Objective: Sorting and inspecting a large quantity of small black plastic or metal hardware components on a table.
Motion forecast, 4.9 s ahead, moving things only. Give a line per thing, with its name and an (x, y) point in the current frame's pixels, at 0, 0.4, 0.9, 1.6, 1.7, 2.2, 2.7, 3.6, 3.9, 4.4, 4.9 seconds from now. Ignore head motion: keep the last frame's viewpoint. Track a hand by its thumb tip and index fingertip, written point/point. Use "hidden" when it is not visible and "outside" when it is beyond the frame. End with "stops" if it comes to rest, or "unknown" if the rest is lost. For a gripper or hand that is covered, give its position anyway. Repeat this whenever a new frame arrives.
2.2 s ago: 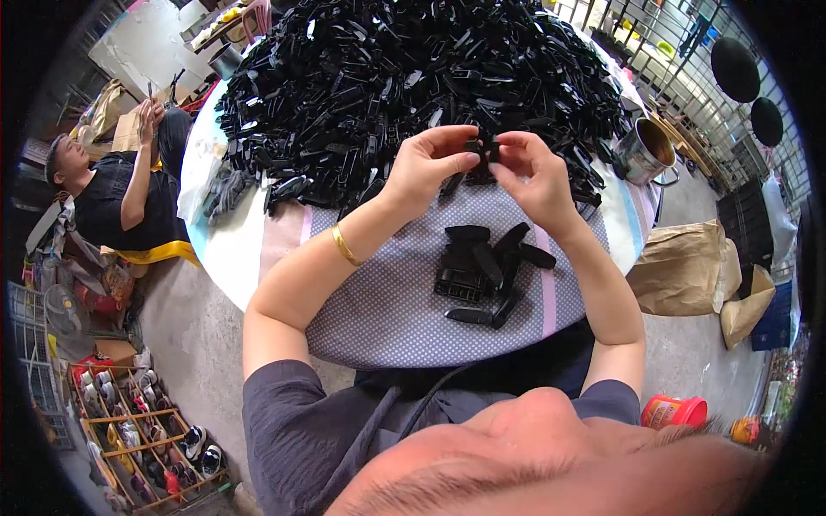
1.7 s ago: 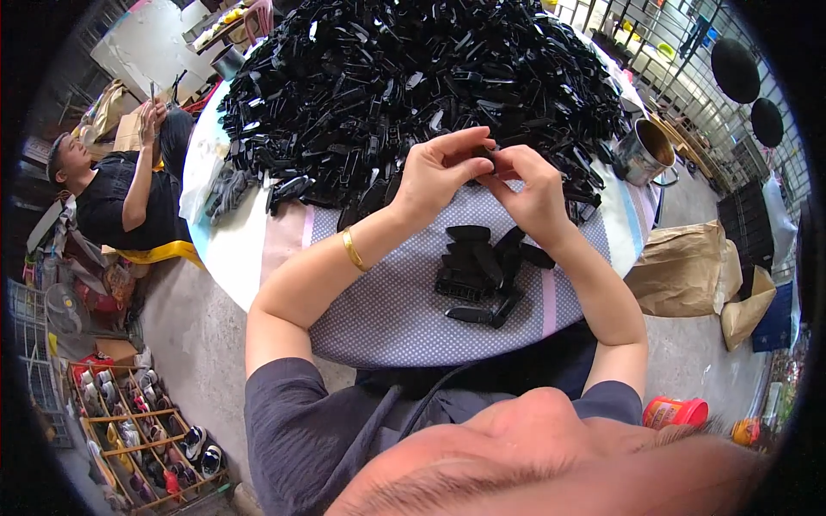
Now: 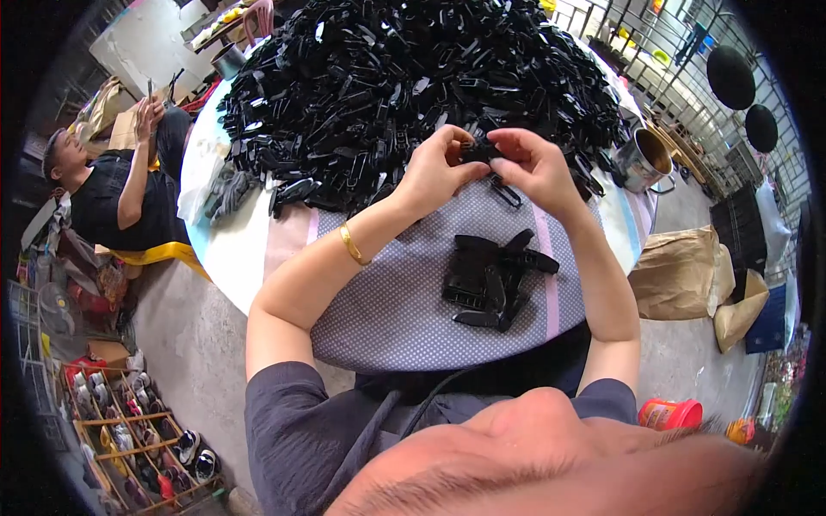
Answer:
black plastic clip: (478, 152) (488, 148) (496, 160) (498, 231) stops
black plastic clip: hidden hidden hidden (506, 186) (504, 191) (515, 146) (486, 147) (491, 161) (490, 244) (491, 259) (491, 259)
black plastic clip: hidden hidden hidden hidden hidden hidden hidden hidden hidden (493, 178) (512, 193)
left hand: (479, 167)/(468, 147) (474, 160)/(476, 138) (480, 156)/(485, 136) (498, 214)/(496, 193) (482, 188)/(478, 166) (466, 180)/(476, 159) (472, 157)/(479, 137) (480, 155)/(489, 143) (498, 224)/(502, 210) (481, 195)/(485, 173) (483, 211)/(487, 193)
right hand: (497, 158)/(489, 135) (493, 167)/(490, 141) (485, 168)/(490, 144) (502, 198)/(509, 184) (501, 199)/(507, 185) (504, 156)/(501, 139) (491, 165)/(490, 143) (484, 189)/(489, 171) (524, 176)/(515, 159) (494, 177)/(492, 169) (513, 197)/(512, 182)

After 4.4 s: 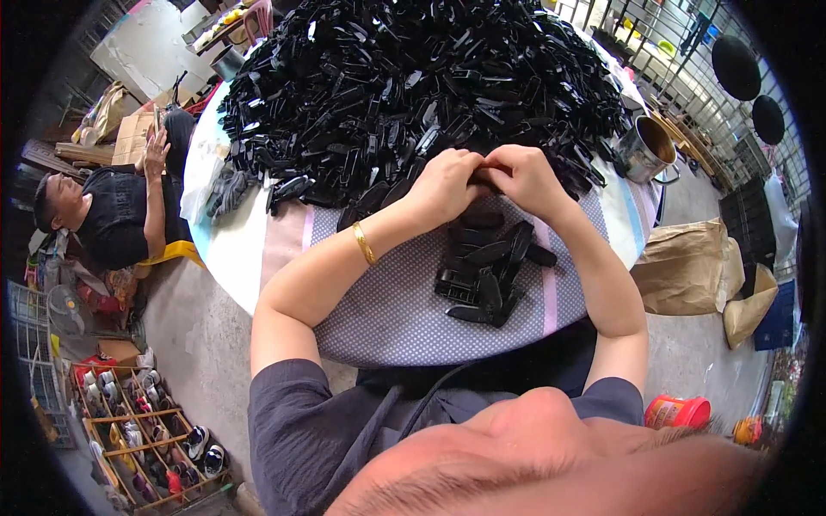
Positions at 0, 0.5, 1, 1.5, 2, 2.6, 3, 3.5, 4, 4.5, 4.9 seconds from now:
black plastic clip: (490, 170) (511, 186) (477, 149) (484, 148) (487, 149) (508, 164) hidden hidden hidden hidden hidden
black plastic clip: hidden hidden hidden hidden hidden hidden (498, 159) (487, 152) (489, 158) (485, 151) (481, 151)
left hand: (479, 188)/(483, 165) (481, 204)/(484, 186) (471, 154)/(463, 130) (472, 154)/(472, 126) (470, 141)/(473, 119) (485, 166)/(495, 148) (494, 173)/(489, 149) (484, 164)/(487, 145) (480, 170)/(482, 151) (477, 155)/(484, 141) (462, 138)/(476, 130)
right hand: (491, 170)/(489, 162) (512, 190)/(510, 175) (494, 153)/(483, 141) (495, 150)/(484, 145) (484, 160)/(483, 148) (499, 182)/(508, 158) (516, 178)/(518, 168) (501, 149)/(496, 138) (496, 153)/(491, 144) (491, 153)/(486, 139) (483, 170)/(483, 171)

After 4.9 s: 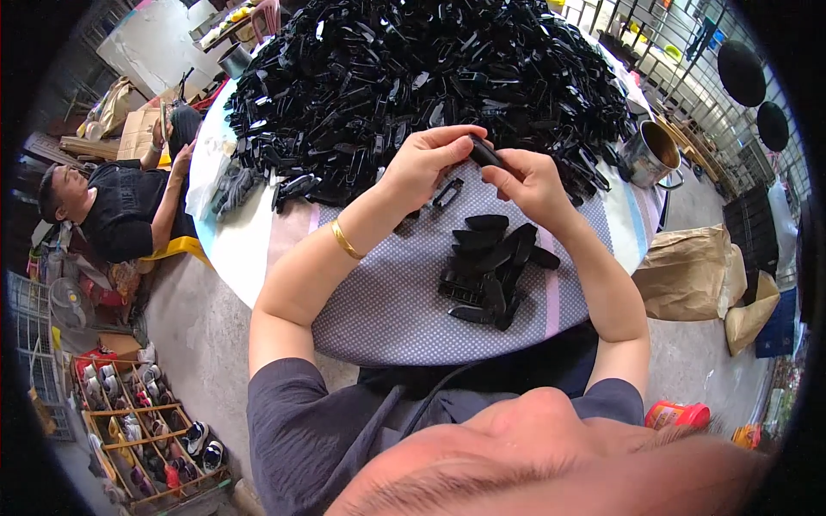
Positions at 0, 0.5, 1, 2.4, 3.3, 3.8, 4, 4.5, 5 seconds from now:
black plastic clip: (484, 152) (487, 241) hidden hidden hidden hidden hidden hidden hidden
black plastic clip: hidden hidden (486, 162) (485, 144) (501, 168) (488, 226) stops
black plastic clip: hidden hidden hidden hidden hidden (496, 180) (498, 157) (504, 141) (487, 147)
black plastic clip half: hidden hidden hidden hidden hidden hidden (449, 138) (481, 145) (482, 145)
left hand: (466, 139)/(479, 132) (503, 224)/(513, 207) (491, 178)/(486, 155) (476, 155)/(479, 134) (494, 192)/(504, 162) (439, 149)/(428, 127) (451, 149)/(443, 132) (479, 162)/(486, 137) (476, 160)/(482, 135)
right hand: (486, 171)/(486, 172) (516, 175)/(518, 156) (492, 163)/(486, 154) (493, 164)/(492, 139) (513, 181)/(517, 162) (503, 186)/(498, 169) (493, 162)/(493, 143) (523, 134)/(514, 127) (501, 143)/(494, 133)

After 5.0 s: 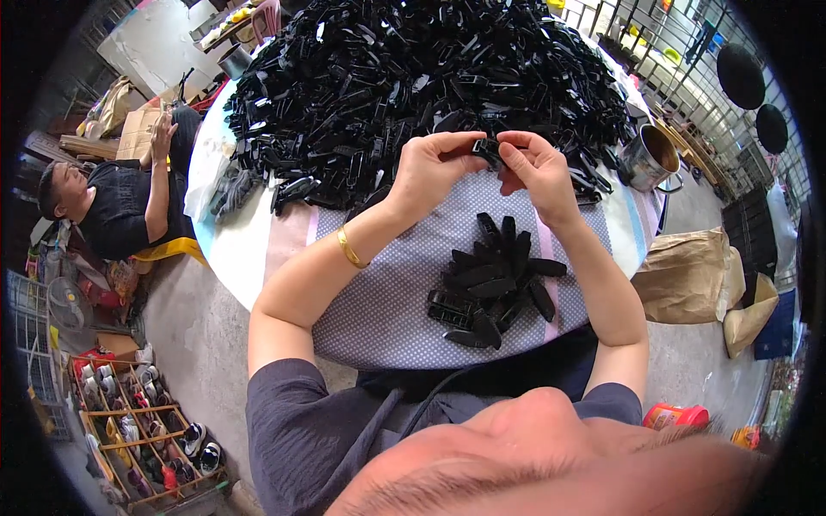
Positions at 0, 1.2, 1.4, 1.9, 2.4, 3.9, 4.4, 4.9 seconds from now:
black plastic clip: (488, 151) (492, 161) (481, 160) (501, 211) (519, 255) hidden hidden hidden
left hand: (477, 164)/(483, 139) (472, 150)/(488, 138) (465, 143)/(479, 130) (506, 231)/(509, 198) (515, 266)/(525, 248) (460, 177)/(467, 136) (465, 198)/(481, 186) (467, 163)/(468, 148)
right hand: (502, 147)/(495, 137) (479, 182)/(481, 170) (494, 178)/(506, 167) unknown

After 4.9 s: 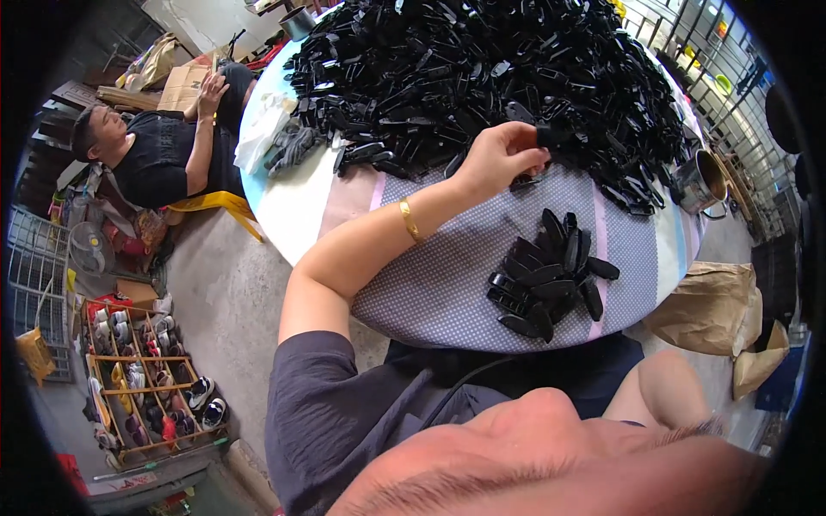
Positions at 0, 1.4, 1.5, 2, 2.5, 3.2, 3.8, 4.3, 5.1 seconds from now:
left hand: (544, 157)/(544, 143) (535, 154)/(535, 133) (534, 152)/(535, 131) (535, 150)/(537, 131) (532, 144)/(533, 133) (560, 164)/(557, 142) (342, 269)/(341, 269) (335, 265)/(336, 261) (542, 162)/(543, 149)

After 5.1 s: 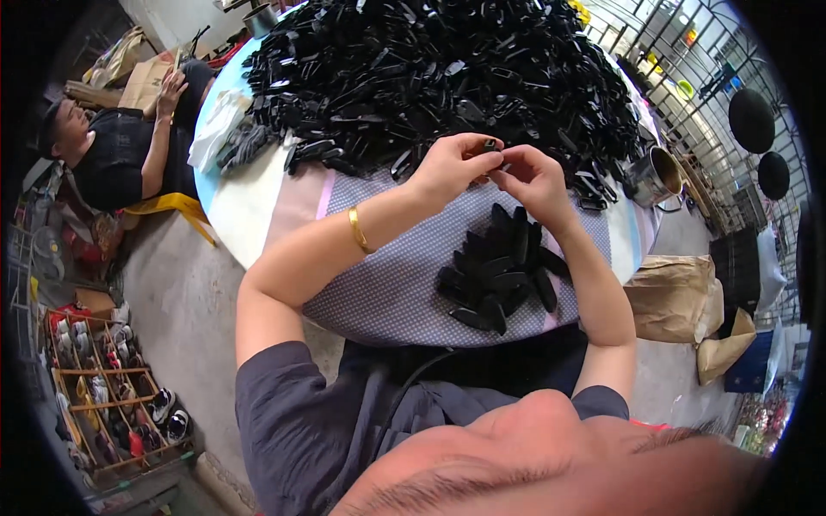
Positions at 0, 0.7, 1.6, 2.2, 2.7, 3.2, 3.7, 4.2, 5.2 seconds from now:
black plastic clip: (492, 147) (484, 178) (490, 163) (495, 163) (497, 166) (496, 168) (490, 271) stops
black plastic clip: hidden hidden hidden hidden hidden hidden (535, 150) (500, 153) (492, 155)
left hand: (493, 157)/(495, 144) (489, 182)/(500, 168) (486, 173)/(492, 151) (481, 159)/(488, 148) (480, 155)/(494, 147) (487, 162)/(499, 151) (490, 192)/(491, 174) (480, 161)/(485, 140) (481, 154)/(489, 133)
right hand: (493, 177)/(495, 158) (546, 172)/(553, 162) (502, 175)/(508, 162) (498, 170)/(498, 160) (492, 188)/(491, 172) (492, 190)/(497, 165) (537, 160)/(540, 146) (515, 167)/(514, 153) (500, 174)/(501, 149)

